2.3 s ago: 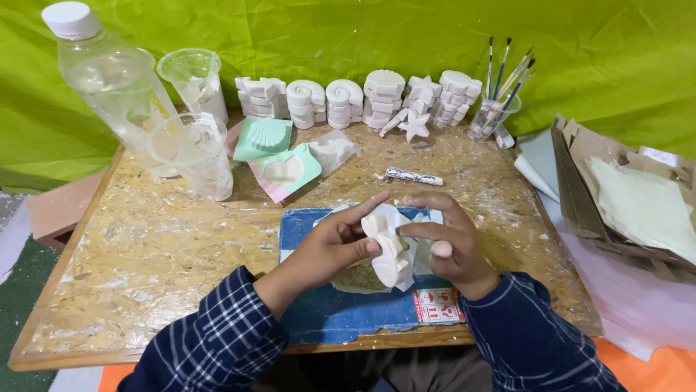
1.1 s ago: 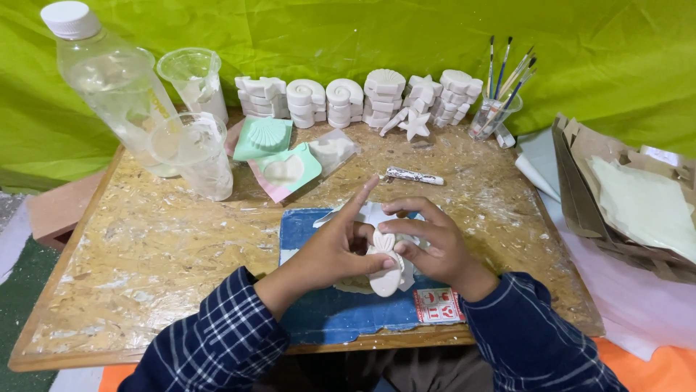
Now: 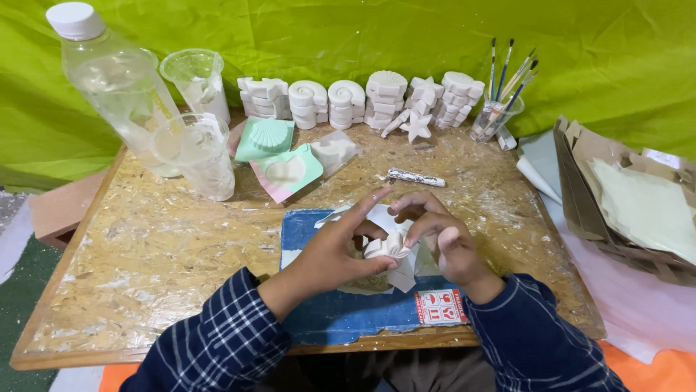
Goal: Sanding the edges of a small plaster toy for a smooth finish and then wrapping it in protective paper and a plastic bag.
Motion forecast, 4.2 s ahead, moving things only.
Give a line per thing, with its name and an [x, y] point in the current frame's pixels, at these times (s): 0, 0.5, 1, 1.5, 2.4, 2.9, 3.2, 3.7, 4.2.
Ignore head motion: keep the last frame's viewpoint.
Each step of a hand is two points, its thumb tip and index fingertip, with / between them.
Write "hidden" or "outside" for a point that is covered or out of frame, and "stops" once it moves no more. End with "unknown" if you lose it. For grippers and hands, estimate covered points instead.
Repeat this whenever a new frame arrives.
white plaster fish toy: [387, 249] [389, 251] [382, 233] [389, 223] [388, 216] [388, 207] [411, 191] [444, 160] [414, 184]
left hand: [393, 269]/[385, 188] [393, 272]/[390, 189] [386, 250]/[360, 169] [389, 249]/[378, 182] [379, 234]/[370, 178] [359, 208]/[336, 163] [380, 228]/[385, 224] [366, 208]/[372, 199] [363, 201]/[361, 176]
right hand: [457, 233]/[403, 245] [421, 210]/[406, 223] [414, 232]/[387, 198] [403, 224]/[399, 210] [414, 219]/[387, 191] [392, 218]/[395, 190] [415, 200]/[424, 179] [449, 172]/[458, 154] [420, 194]/[426, 164]

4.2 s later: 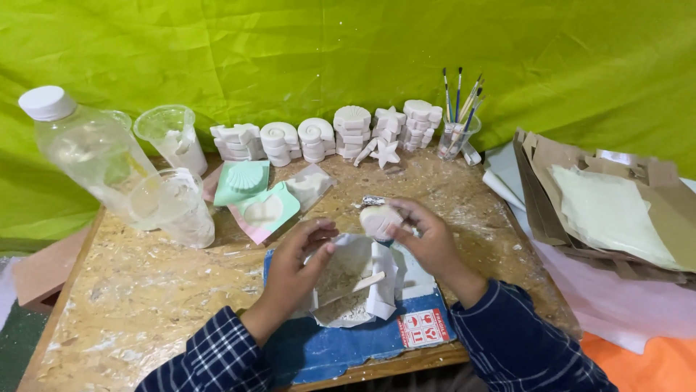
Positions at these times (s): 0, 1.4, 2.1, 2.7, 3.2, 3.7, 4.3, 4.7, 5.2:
white plaster fish toy: [381, 221] [351, 260] [348, 258] [350, 258] [331, 238] [332, 252] [330, 242] [377, 206] [416, 170]
stack of translucent plastic bags: [609, 216] [591, 213] [526, 176] [467, 239] [455, 235] stops
single clear plastic bag: hidden hidden hidden hidden [492, 236] [387, 250] [358, 339] [365, 334] [374, 327]
left hand: [332, 246]/[329, 222] [343, 269]/[341, 246] [342, 266]/[339, 244] [342, 266]/[341, 244] [324, 254]/[324, 231] [318, 257]/[335, 233] [333, 250]/[333, 238] [375, 322]/[366, 280] [367, 304]/[361, 297]
right hand: [387, 230]/[390, 201] [598, 220]/[598, 198] [560, 210]/[559, 170] [472, 253]/[488, 227] [503, 237]/[498, 232] [392, 271]/[389, 260] [331, 242]/[330, 219] [387, 196]/[381, 188] [426, 161]/[412, 158]

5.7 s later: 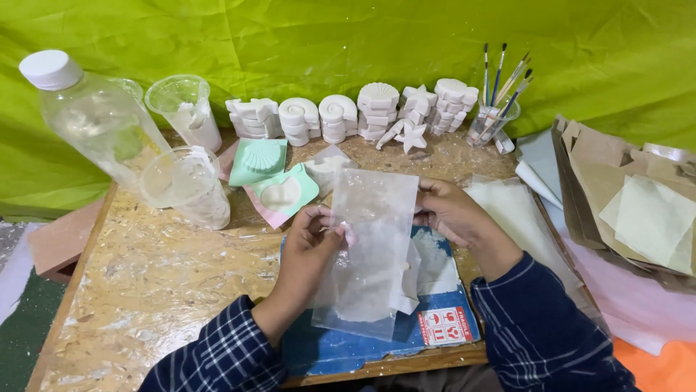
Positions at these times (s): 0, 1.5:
single clear plastic bag: [365, 253] [371, 284]
right hand: [404, 194]/[398, 186] [393, 240]/[385, 226]

